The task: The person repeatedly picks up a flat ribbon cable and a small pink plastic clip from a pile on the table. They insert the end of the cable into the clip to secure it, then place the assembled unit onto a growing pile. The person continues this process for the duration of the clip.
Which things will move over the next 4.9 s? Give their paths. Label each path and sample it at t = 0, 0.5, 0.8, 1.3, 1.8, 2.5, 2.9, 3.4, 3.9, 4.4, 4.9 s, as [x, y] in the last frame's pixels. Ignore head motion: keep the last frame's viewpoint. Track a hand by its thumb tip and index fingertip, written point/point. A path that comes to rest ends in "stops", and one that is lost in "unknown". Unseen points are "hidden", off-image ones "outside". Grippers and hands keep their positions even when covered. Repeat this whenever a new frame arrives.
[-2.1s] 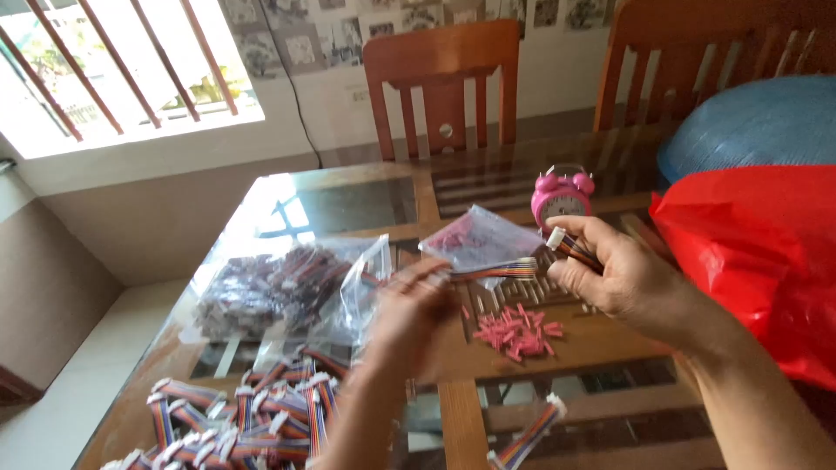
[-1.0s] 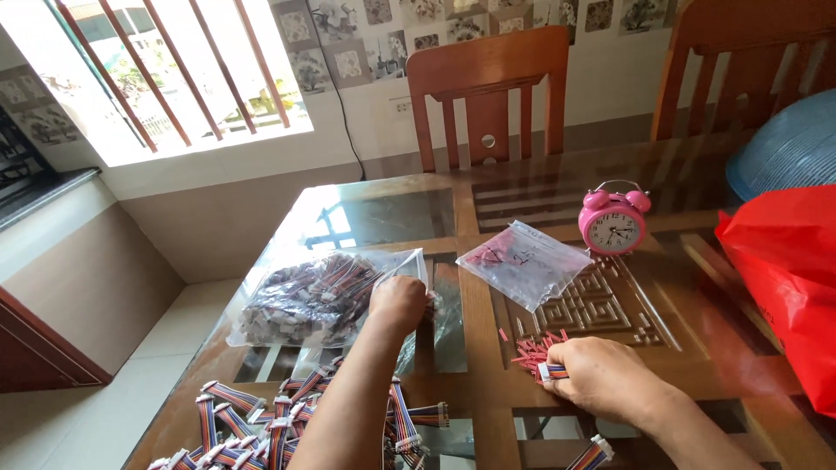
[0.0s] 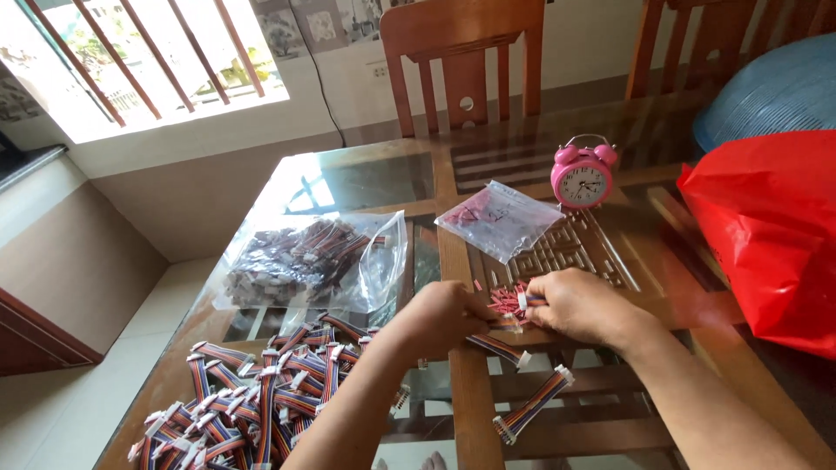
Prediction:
multicolored ribbon cable with white connectors: [538, 302] [569, 229] [568, 232] [578, 261] [536, 315] [543, 262] [537, 267] [526, 276] [532, 284] stops
multicolored ribbon cable with white connectors: [503, 322] [511, 258] [510, 257] [486, 241] [500, 244] [515, 253] [515, 255] [510, 261] [510, 271] [511, 275] [514, 277]
left hand: [486, 333]/[495, 322] [474, 259]/[491, 256] [470, 263]/[480, 274] [457, 264]/[447, 253] [470, 266]/[467, 260] [483, 273]/[483, 265] [484, 275]/[482, 267] [488, 274]/[493, 265] [493, 279]/[489, 269] stops
right hand: [532, 321]/[532, 313] [522, 235]/[531, 253] [539, 232]/[538, 239] [556, 276]/[551, 263] [526, 318]/[535, 314] [507, 274]/[498, 266] [506, 278]/[497, 267] [510, 280]/[495, 259] [509, 293]/[492, 265] [514, 288]/[491, 270] [507, 294]/[491, 270]

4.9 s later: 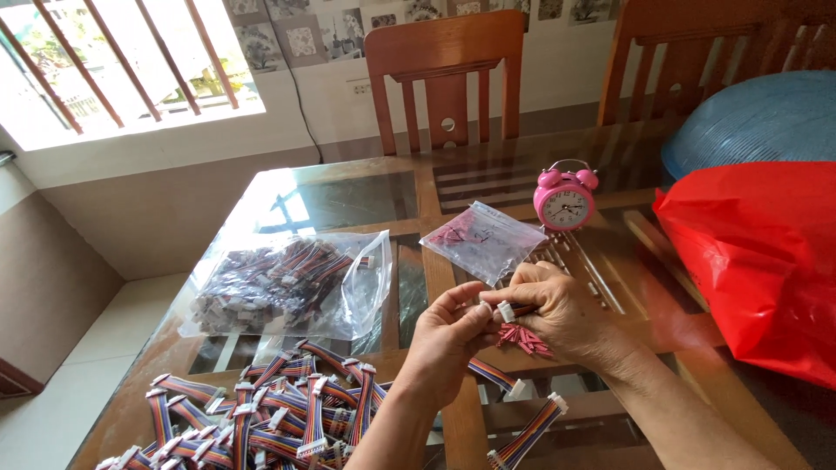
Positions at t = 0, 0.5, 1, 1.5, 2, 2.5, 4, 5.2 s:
multicolored ribbon cable with white connectors: [524, 311] [528, 300] [517, 306] [513, 308] [520, 296] [526, 274] [495, 365] [524, 325]
multicolored ribbon cable with white connectors: [506, 302] [502, 302] [507, 304] [502, 306] [505, 296] [485, 277] hidden hidden
multicolored ribbon cable with white connectors: [490, 373] [490, 373] [490, 373] [490, 373] [490, 373] [490, 373] [473, 364] [475, 264]
left hand: [486, 307]/[483, 289] [483, 307]/[485, 299] [490, 308]/[492, 299] [487, 309]/[491, 298] [484, 302]/[487, 293] [456, 289]/[460, 280] [253, 331]/[263, 329] [447, 285]/[451, 281]
right hand: [498, 320]/[482, 294] [510, 307]/[513, 299] [511, 302]/[523, 312] [501, 305]/[509, 316] [512, 295]/[512, 306] [503, 288]/[497, 270] [481, 390]/[505, 376] [506, 332]/[519, 338]

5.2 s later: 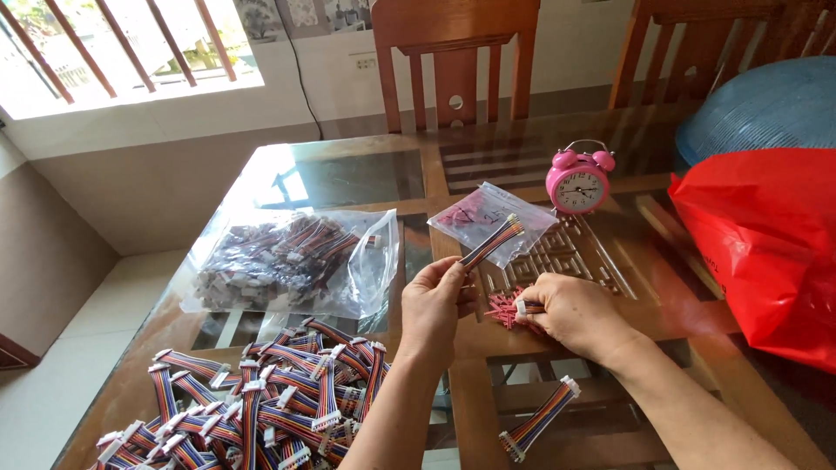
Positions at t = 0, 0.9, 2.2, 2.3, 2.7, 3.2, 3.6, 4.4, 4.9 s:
multicolored ribbon cable with white connectors: [536, 308] [548, 278] [537, 278] [533, 280] [525, 296] [535, 290] [545, 287] [540, 292] [541, 266]
multicolored ribbon cable with white connectors: [490, 244] [505, 259] [522, 263] [525, 263] [528, 276] [522, 281] [518, 285] [516, 288] [518, 278]
left hand: [459, 266]/[463, 262] [475, 276]/[478, 272] [492, 279]/[497, 278] [492, 278]/[497, 277] [504, 281]/[510, 280] [501, 287]/[511, 277] [505, 288]/[493, 272] [504, 289]/[493, 267] [493, 287]/[495, 280]
right hand: [516, 315]/[530, 322] [518, 288]/[514, 288] [508, 288]/[499, 275] [510, 289]/[500, 270] [514, 307]/[498, 273] [503, 312]/[495, 270] [511, 309]/[501, 274] [506, 318]/[497, 277] [538, 267]/[532, 275]

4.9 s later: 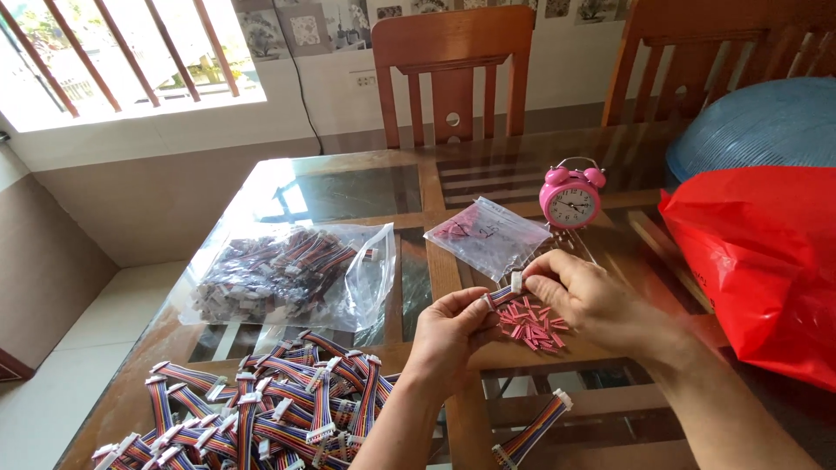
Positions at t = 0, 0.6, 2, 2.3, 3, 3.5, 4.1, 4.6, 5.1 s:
multicolored ribbon cable with white connectors: [532, 281] [523, 302] [510, 417] [546, 277] [559, 294] [541, 316] [552, 288] [570, 294] [569, 297]
multicolored ribbon cable with white connectors: [509, 292] [524, 289] [323, 375] stops
multicolored ribbon cable with white connectors: [533, 428] [533, 428] [521, 438] [535, 304] [499, 255] [505, 287] [496, 278] [494, 278] [505, 286]
left hand: [486, 300]/[488, 293] [497, 302]/[500, 295] [291, 315]/[293, 293] [466, 304]/[466, 285] [473, 288]/[474, 277] [465, 298]/[465, 284] [461, 296]/[460, 284] [462, 297]/[460, 286] [474, 300]/[472, 287]
right hand: [529, 282]/[523, 289] [514, 299]/[520, 307] [531, 441]/[528, 428] [525, 297]/[531, 300] [544, 304]/[536, 299] [535, 319]/[538, 320] [530, 299]/[526, 298] [537, 284]/[535, 282] [541, 274]/[534, 276]

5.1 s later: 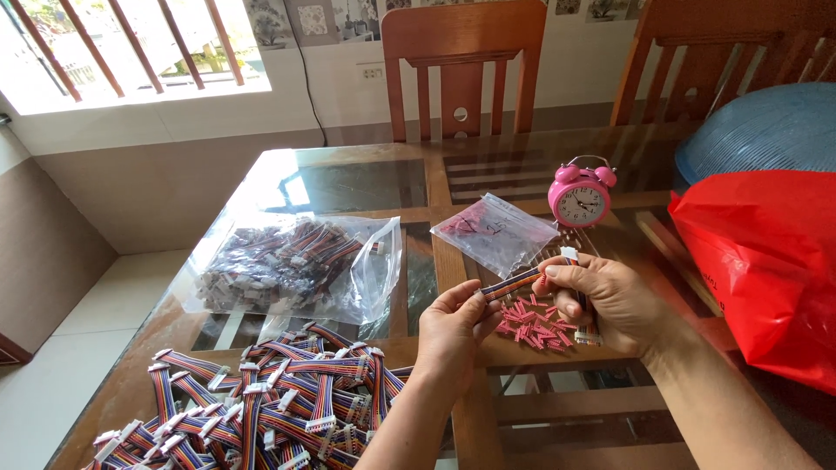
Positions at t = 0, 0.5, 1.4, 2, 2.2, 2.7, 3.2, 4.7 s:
multicolored ribbon cable with white connectors: [579, 295] [581, 292] [529, 312] [538, 302] [535, 301] [534, 300] [542, 293] [537, 307]
multicolored ribbon cable with white connectors: [513, 282] [516, 290] [513, 301] stops
small pink plastic clip: [541, 282] [540, 283] hidden hidden hidden [505, 301] [506, 293] [507, 302]
left hand: [482, 296]/[480, 283] [490, 297]/[488, 287] [509, 303]/[494, 288] [506, 300]/[489, 287] [501, 300]/[488, 287] stops
right hand: [551, 271]/[543, 273] [550, 262]/[544, 262] [522, 327]/[501, 274] [512, 310]/[502, 297] [513, 312]/[503, 290] [512, 309]/[501, 291] [506, 303]/[500, 283] [508, 323]/[497, 290]

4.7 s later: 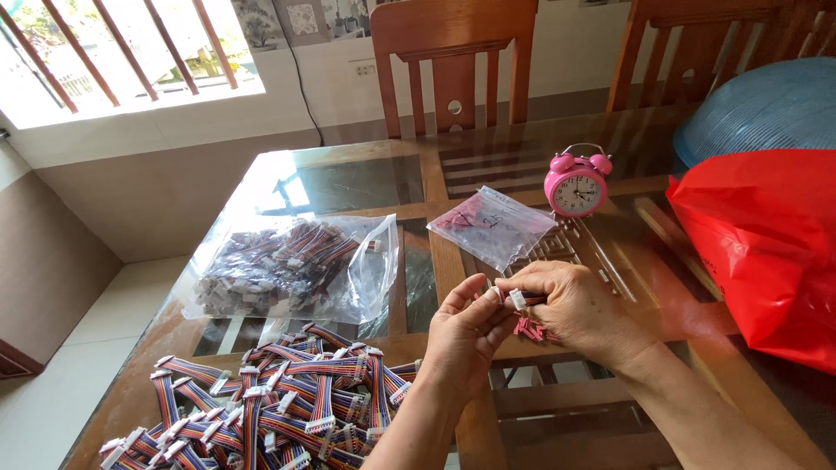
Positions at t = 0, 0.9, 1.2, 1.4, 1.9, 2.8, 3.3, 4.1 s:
multicolored ribbon cable with white connectors: [533, 299] [531, 296] [531, 299] [532, 302] [529, 301] [533, 301] [533, 297] [533, 276]
left hand: [493, 295]/[483, 280] [497, 295]/[486, 279] [499, 300]/[489, 282] [501, 303]/[492, 286] [497, 300]/[485, 286] [502, 296]/[489, 284] [494, 291]/[504, 287] [488, 290]/[495, 289]
right hand: [505, 316]/[493, 283] [508, 308]/[494, 294] [509, 311]/[493, 297] [509, 311]/[507, 312] [513, 313]/[487, 294] [514, 309]/[501, 297] [503, 300]/[496, 282] [508, 314]/[509, 262]

